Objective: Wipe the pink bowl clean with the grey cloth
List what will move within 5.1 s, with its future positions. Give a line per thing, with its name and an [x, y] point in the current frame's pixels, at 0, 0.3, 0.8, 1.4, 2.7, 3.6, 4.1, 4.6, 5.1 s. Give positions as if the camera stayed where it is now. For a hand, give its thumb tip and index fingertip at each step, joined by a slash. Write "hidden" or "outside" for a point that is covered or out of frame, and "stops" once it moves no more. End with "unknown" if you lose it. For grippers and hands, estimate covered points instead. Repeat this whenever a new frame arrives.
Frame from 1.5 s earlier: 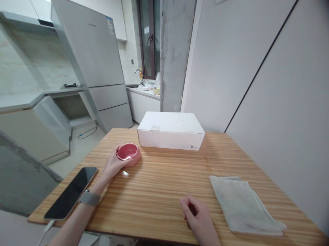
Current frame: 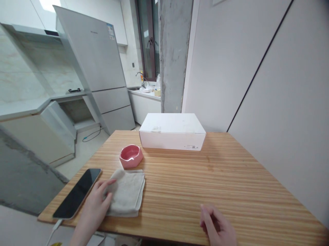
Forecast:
left hand: [110, 191]/[116, 181] [137, 186]/[139, 179] [175, 190]/[176, 200] [176, 193]/[178, 202] [177, 192]/[178, 202] [177, 192]/[178, 203] [177, 193]/[178, 204] [173, 194]/[176, 203] [137, 158]/[126, 143]
right hand: [201, 207]/[203, 224] [194, 194]/[194, 205] [179, 194]/[180, 204] stops

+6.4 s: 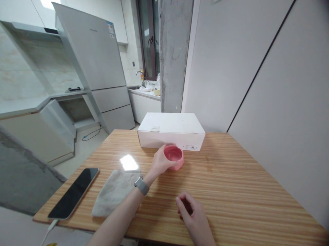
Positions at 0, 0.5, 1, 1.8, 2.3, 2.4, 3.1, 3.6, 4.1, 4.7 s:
pink faceted bowl: [174, 156] [172, 157] [172, 157] [172, 157] [173, 156] [174, 156] [165, 168] [164, 172] [168, 173] [167, 174]
grey cloth: [114, 191] [114, 191] [145, 194] [190, 197] [211, 166] [207, 153] [172, 153] [169, 158] [172, 154] [172, 157]
left hand: [178, 163]/[172, 146] [145, 199]/[149, 166] unknown
right hand: [176, 197]/[178, 208] [176, 199]/[178, 209] [175, 196]/[177, 207] [193, 186]/[191, 185] [215, 161]/[217, 158] [209, 151]/[212, 148] [176, 178]/[166, 160] [170, 179]/[164, 173] [170, 171]/[167, 168] [172, 176]/[167, 175]

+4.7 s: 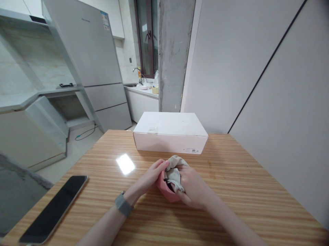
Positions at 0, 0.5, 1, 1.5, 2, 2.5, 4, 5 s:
pink faceted bowl: [166, 185] [170, 179] [165, 187] [171, 180] [169, 184] [170, 177] [171, 182] [170, 175]
grey cloth: [175, 172] [180, 168] [175, 173] [180, 167] [178, 170] [181, 166] [181, 167] [183, 164]
left hand: [169, 162]/[169, 169] [171, 163]/[178, 164] [166, 161]/[175, 169] [172, 167]/[176, 164] [169, 162]/[176, 168] [167, 159]/[180, 162] [172, 164]/[177, 168] [169, 160]/[176, 160]
right hand: [172, 187]/[167, 185] [177, 182]/[172, 180] [171, 188]/[172, 190] [175, 178]/[172, 178] [174, 184]/[172, 185] [175, 181]/[172, 179] [175, 180]/[172, 183] [175, 174]/[172, 174]

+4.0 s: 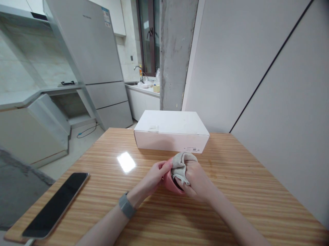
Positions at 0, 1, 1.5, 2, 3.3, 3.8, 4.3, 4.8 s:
pink faceted bowl: [171, 180] [171, 174] [169, 183] [170, 177] [169, 181] [171, 168] [167, 184] [171, 170]
grey cloth: [181, 166] [184, 163] [179, 168] [181, 166] [179, 169] [182, 164] [176, 172] [182, 163]
left hand: [173, 163]/[178, 167] [169, 159]/[177, 159] [171, 159]/[172, 167] [167, 157]/[179, 162] [169, 158]/[179, 166] [177, 170]/[178, 153] [170, 158]/[179, 166] [174, 162]/[179, 152]
right hand: [176, 179]/[173, 182] [175, 173]/[172, 173] [171, 179]/[168, 179] [174, 182]/[169, 179] [172, 183]/[172, 185] [174, 175]/[171, 173] [172, 188]/[170, 189] [175, 173]/[173, 174]

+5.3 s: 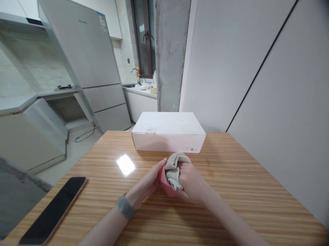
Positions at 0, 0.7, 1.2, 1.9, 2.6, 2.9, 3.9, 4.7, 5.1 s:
pink faceted bowl: [166, 182] [162, 183] [169, 170] [167, 168] [166, 161] [171, 171] [173, 176] [173, 167] [176, 175]
grey cloth: [175, 169] [172, 174] [180, 164] [180, 163] [194, 153] [189, 160] [187, 162] [186, 157] [183, 158]
left hand: [167, 159]/[175, 164] [165, 157]/[172, 167] [169, 162]/[176, 156] [169, 161]/[170, 160] [154, 151]/[164, 153] [159, 155]/[175, 164] [162, 157]/[174, 163] [163, 157]/[173, 159] [166, 160]/[176, 165]
right hand: [170, 186]/[168, 185] [167, 193]/[164, 188] [173, 176]/[169, 175] [171, 175]/[167, 171] [205, 146]/[200, 143] [185, 153]/[177, 156] [185, 153]/[181, 156] [187, 154]/[182, 153] [186, 153]/[184, 155]

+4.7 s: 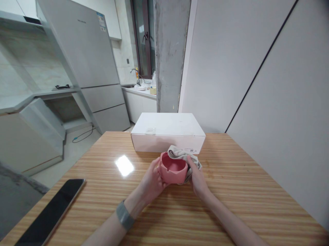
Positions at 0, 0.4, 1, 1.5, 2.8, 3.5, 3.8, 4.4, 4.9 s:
pink faceted bowl: [173, 169] [176, 176] [175, 169] [175, 170] [172, 167] [176, 174] [173, 165] [178, 173] [174, 170]
left hand: [163, 158]/[173, 160] [166, 162]/[176, 167] [164, 160]/[173, 163] [164, 161]/[170, 161] [168, 164]/[164, 156] [167, 165]/[171, 160] [169, 166]/[162, 151] [164, 160]/[172, 164] [162, 160]/[170, 162]

